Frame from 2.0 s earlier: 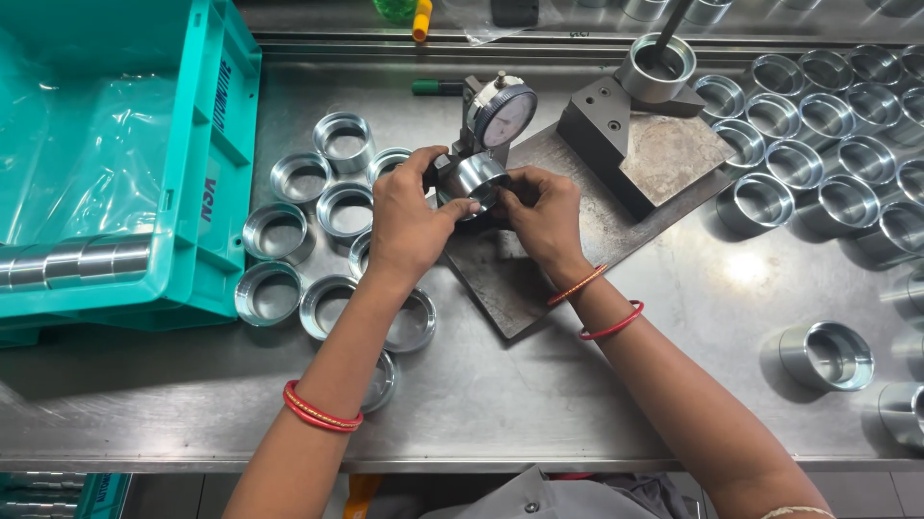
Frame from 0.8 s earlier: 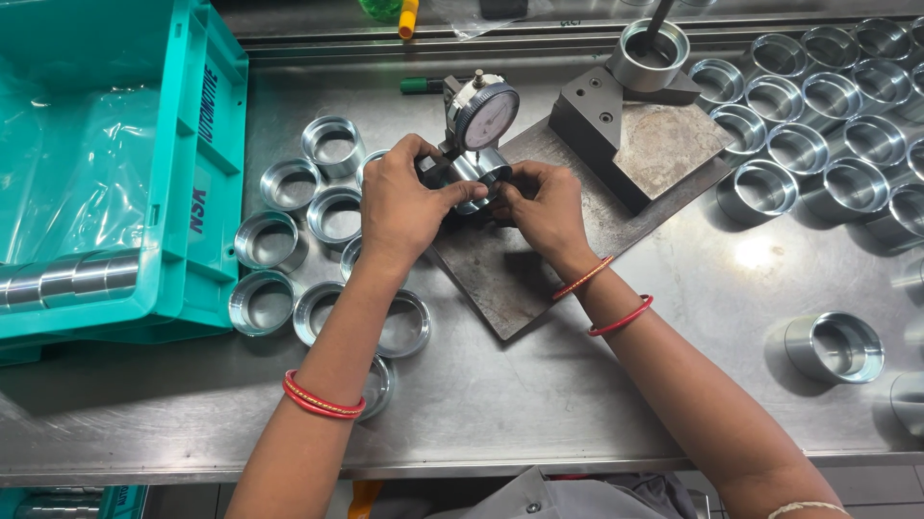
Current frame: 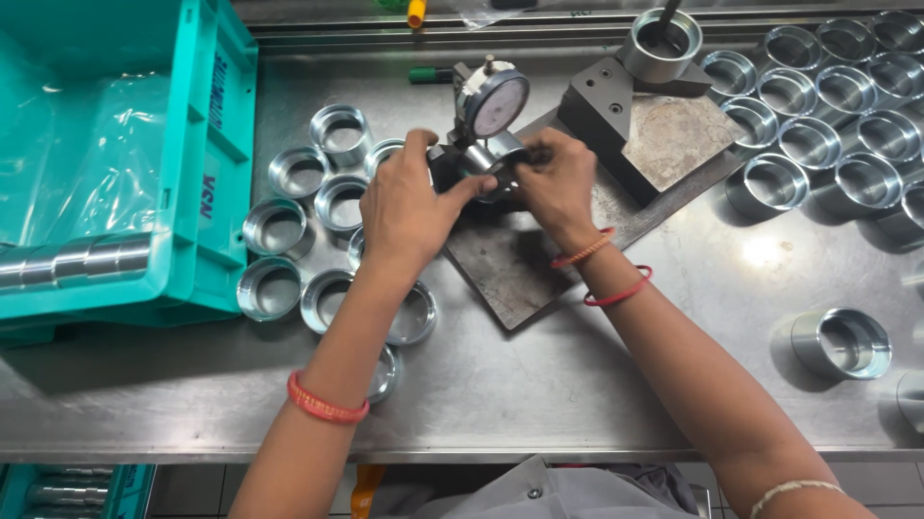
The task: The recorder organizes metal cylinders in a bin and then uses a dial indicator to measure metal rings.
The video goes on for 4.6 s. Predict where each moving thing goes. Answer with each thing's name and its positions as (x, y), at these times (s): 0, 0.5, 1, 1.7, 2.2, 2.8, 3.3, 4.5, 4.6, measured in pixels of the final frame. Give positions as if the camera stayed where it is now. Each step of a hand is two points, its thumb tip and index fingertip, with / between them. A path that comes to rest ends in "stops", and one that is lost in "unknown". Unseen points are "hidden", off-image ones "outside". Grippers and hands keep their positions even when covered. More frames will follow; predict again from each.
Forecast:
shiny metal ring: (494, 159) (460, 396) (432, 368) stops
shiny metal ring: (840, 343) (840, 343) (814, 343) (511, 237) (461, 180) (468, 164) (472, 158) (533, 372) (528, 386)
shiny metal ring: (404, 313) (404, 313) (404, 313) (404, 313) (404, 313) (404, 313) (404, 313) (406, 292) (406, 293)
left hand: (493, 186)/(428, 156) (438, 390)/(406, 295) (425, 373)/(407, 305) (475, 270)/(479, 210) (447, 209)/(434, 183) (469, 185)/(427, 147) (476, 176)/(431, 155) (406, 289)/(373, 221) (405, 274)/(379, 214)
right hand: (520, 166)/(520, 155) (479, 363)/(492, 353) (756, 341)/(796, 320) (534, 270)/(522, 236) (487, 181)/(487, 161) (494, 176)/(488, 168) (492, 180)/(485, 167) (544, 348)/(538, 338) (543, 362)/(538, 350)

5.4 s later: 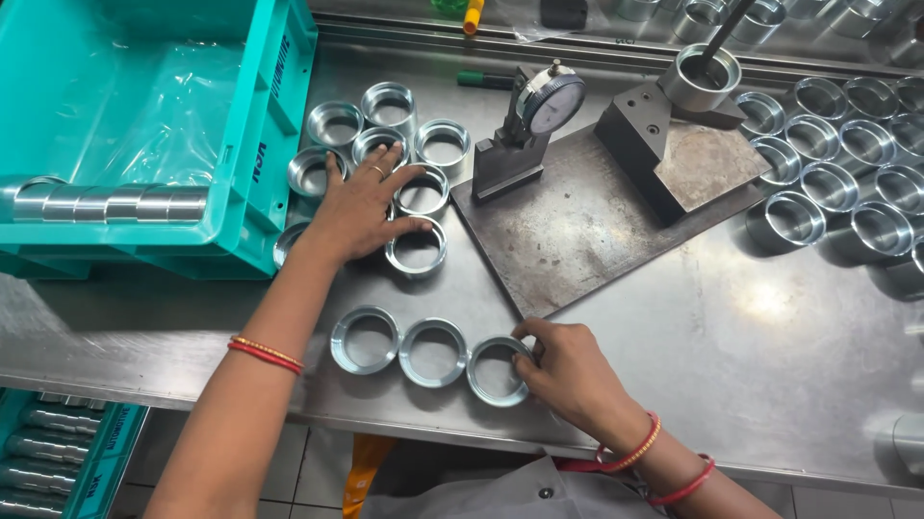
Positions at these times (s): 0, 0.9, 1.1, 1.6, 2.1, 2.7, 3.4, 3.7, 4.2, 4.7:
shiny metal ring: (500, 371) (442, 332) stops
shiny metal ring: (911, 444) (911, 444) (911, 444) (911, 444) (911, 444) (686, 336) (513, 179) (514, 174) (524, 167) (528, 165)
shiny metal ring: outside outside outside outside (829, 383) (802, 367) stops
shiny metal ring: outside outside outside outside (823, 322) (798, 307) stops
shiny metal ring: hidden outside outside outside (896, 370) (871, 356) stops
left hand: (430, 230)/(419, 171) (433, 307)/(418, 251) (460, 341)/(450, 295) (504, 369)/(489, 328) (507, 362)/(492, 320) (508, 319)/(507, 265) (497, 204)/(489, 167) (507, 199)/(482, 131) (525, 182)/(495, 141) (534, 174)/(499, 142)
right hand: (519, 360)/(513, 342) (920, 339)/outside outside (871, 358)/outside (773, 380)/(812, 361) (681, 374)/(690, 348) (539, 182)/(538, 167) (541, 179)/(539, 170) stops

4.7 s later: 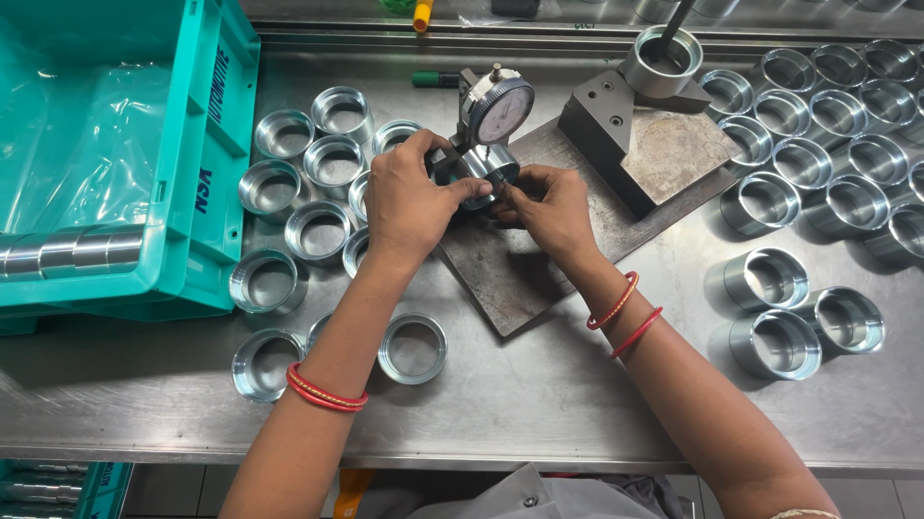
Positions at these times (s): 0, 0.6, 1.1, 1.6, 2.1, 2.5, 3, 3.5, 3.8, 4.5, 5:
shiny metal ring: (328, 339) (328, 339) (328, 339) (329, 341) (329, 343) (330, 344) (306, 342) stops
shiny metal ring: (411, 349) (411, 349) (411, 349) (411, 349) (394, 344) (394, 349) (382, 338) stops
shiny metal ring: (487, 173) (484, 175) (486, 169) (512, 378) (455, 387) (439, 375) stops
shiny metal ring: (775, 345) (775, 345) (775, 345) (775, 345) (775, 345) (787, 361) (603, 305) (476, 203) (474, 196) (483, 187) (486, 186)
shiny metal ring: (269, 365) (269, 365) (269, 365) (269, 365) (250, 393) (240, 384) stops
left hand: (491, 188)/(450, 157) (490, 188)/(445, 160) (498, 191)/(439, 155) (398, 344)/(365, 279) (381, 336)/(357, 277) (380, 332)/(361, 279) (502, 313)/(497, 256) (465, 240)/(453, 205) (464, 228)/(443, 197) (490, 212)/(436, 190) (496, 207)/(435, 182)
right hand: (502, 186)/(498, 183) (505, 185)/(503, 179) (517, 173)/(513, 155) (531, 356)/(526, 348) (489, 378)/(488, 367) (768, 369)/(804, 359) (616, 350)/(610, 323) (506, 208)/(500, 182) (506, 200)/(499, 184) (504, 194)/(502, 190) (508, 194)/(503, 194)

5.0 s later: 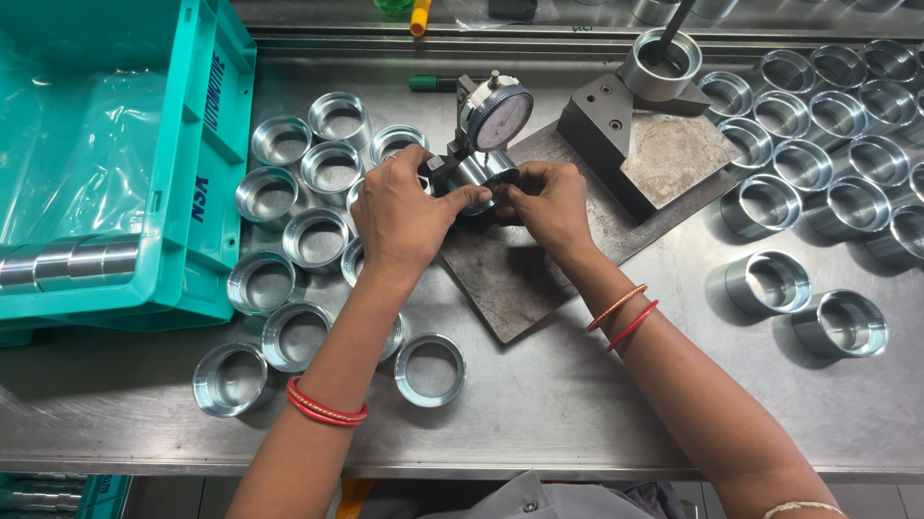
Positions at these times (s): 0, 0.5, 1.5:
shiny metal ring: (484, 179) (487, 179) (506, 390)
left hand: (492, 198)/(431, 174) (501, 195)/(435, 172) (442, 383)/(406, 345)
right hand: (506, 187)/(500, 186) (509, 178)/(508, 167) (525, 384)/(536, 385)

